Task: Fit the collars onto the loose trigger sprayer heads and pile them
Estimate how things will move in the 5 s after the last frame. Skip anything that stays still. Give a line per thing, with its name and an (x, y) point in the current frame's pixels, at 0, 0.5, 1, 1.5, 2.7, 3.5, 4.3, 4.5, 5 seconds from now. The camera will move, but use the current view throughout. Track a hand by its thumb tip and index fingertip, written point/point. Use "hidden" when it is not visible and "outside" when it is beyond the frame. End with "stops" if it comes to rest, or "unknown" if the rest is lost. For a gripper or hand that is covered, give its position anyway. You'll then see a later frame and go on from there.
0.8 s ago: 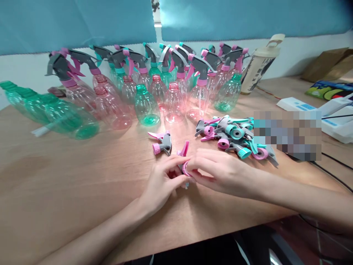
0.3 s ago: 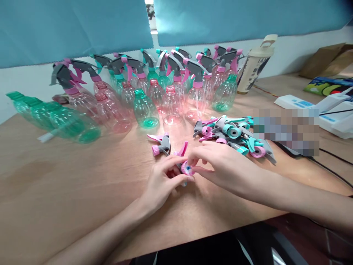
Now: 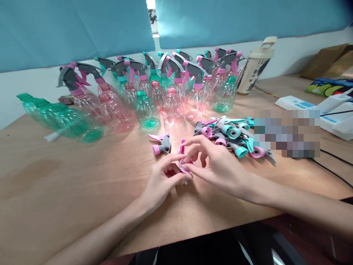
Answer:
pink and grey trigger sprayer head: (184, 164) (193, 170) (211, 128) (207, 125) stops
pink and grey trigger sprayer head: (163, 145) (163, 145) (163, 145) hidden (169, 162) (166, 163) (164, 167) stops
left hand: (191, 176)/(190, 162) (198, 184)/(196, 164) (220, 141)/(225, 126) (190, 135)/(195, 132) (166, 157)/(171, 155) (170, 162)/(168, 148) (170, 166)/(167, 156) stops
right hand: (188, 165)/(185, 155) (218, 163)/(220, 148) (243, 176)/(242, 167) (233, 177)/(230, 176) (174, 168)/(175, 157) (176, 149)/(173, 147) (171, 152)/(168, 156) stops

